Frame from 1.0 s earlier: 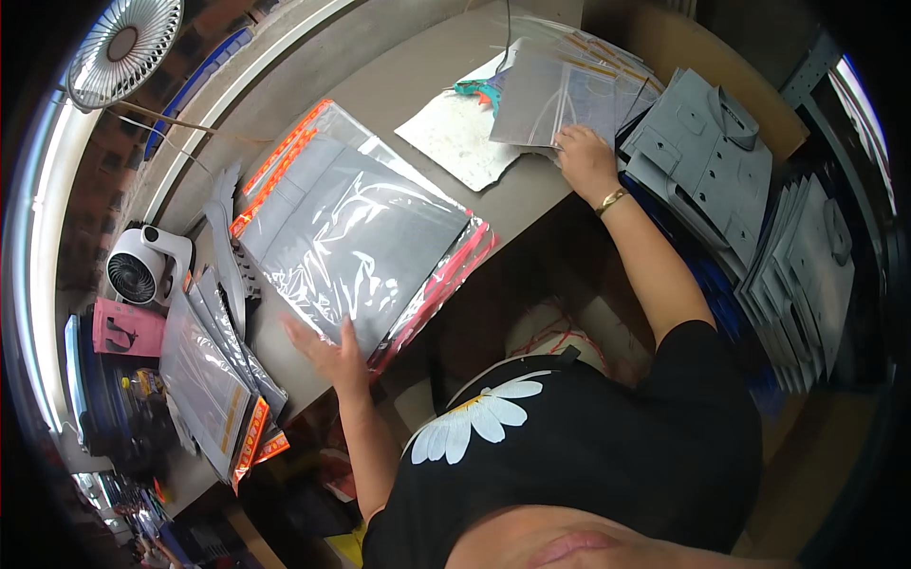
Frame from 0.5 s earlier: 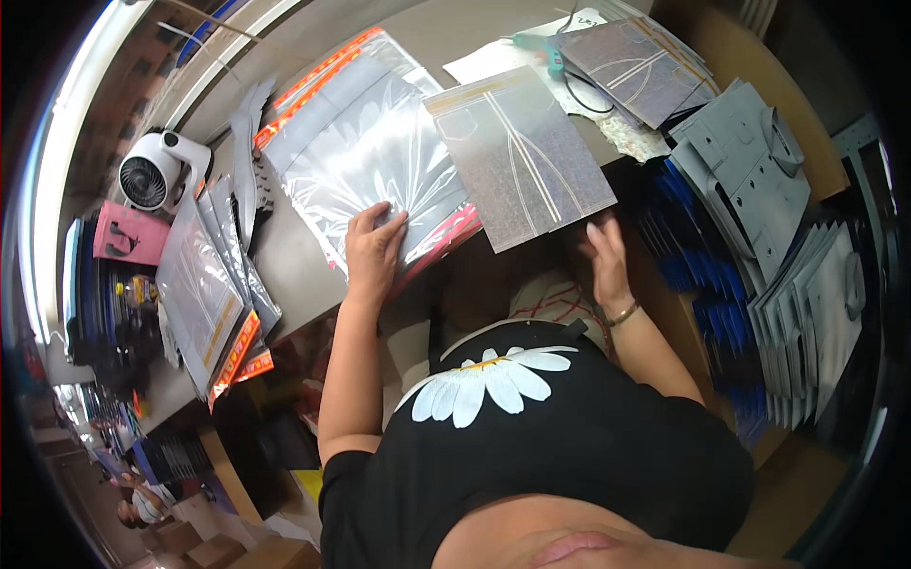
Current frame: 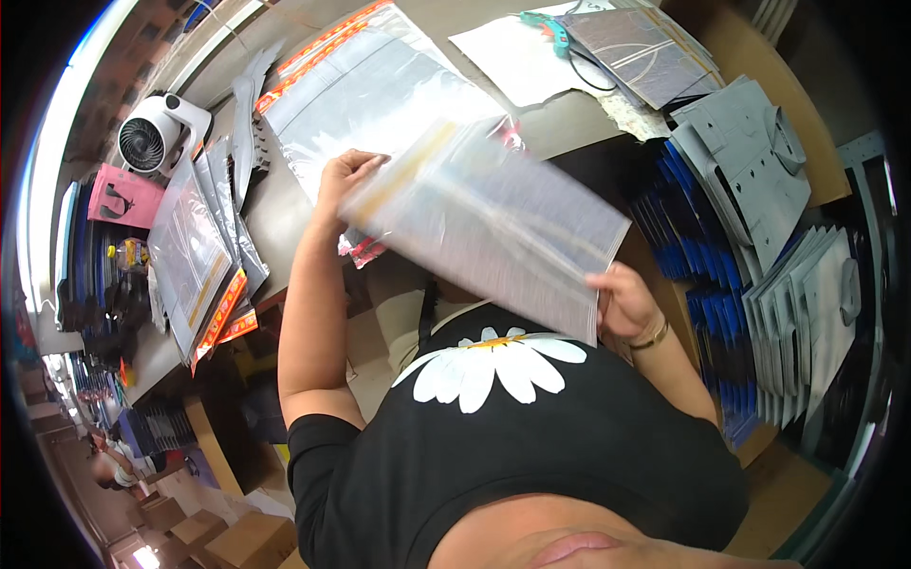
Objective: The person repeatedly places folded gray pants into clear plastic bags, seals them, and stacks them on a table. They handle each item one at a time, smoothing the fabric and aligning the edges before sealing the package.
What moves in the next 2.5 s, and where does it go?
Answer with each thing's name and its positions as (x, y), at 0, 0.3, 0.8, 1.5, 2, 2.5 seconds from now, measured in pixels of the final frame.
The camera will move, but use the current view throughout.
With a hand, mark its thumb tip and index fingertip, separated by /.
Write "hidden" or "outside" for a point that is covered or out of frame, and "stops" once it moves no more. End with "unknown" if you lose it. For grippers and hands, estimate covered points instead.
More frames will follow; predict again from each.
folded gray denim-look pants: (491, 228) (519, 204) (435, 133) (400, 126) (396, 128) (379, 143)
clear plastic bag with orange header: (373, 111) (368, 113) (395, 120) (393, 132) (393, 131) (390, 153)
thin pink adhesive backing strip: hidden hidden hidden (478, 184) (513, 181) hidden
left hand: (381, 160)/(385, 161) (389, 153)/(394, 149) (396, 158)/(401, 150) (423, 207)/(411, 165) (428, 207)/(414, 165) (348, 268)/(373, 228)
right hand: (588, 273)/(567, 264) (602, 264)/(584, 276) (464, 162)/(452, 166) (544, 144)/(542, 139) (539, 201)/(539, 196) (628, 284)/(628, 277)

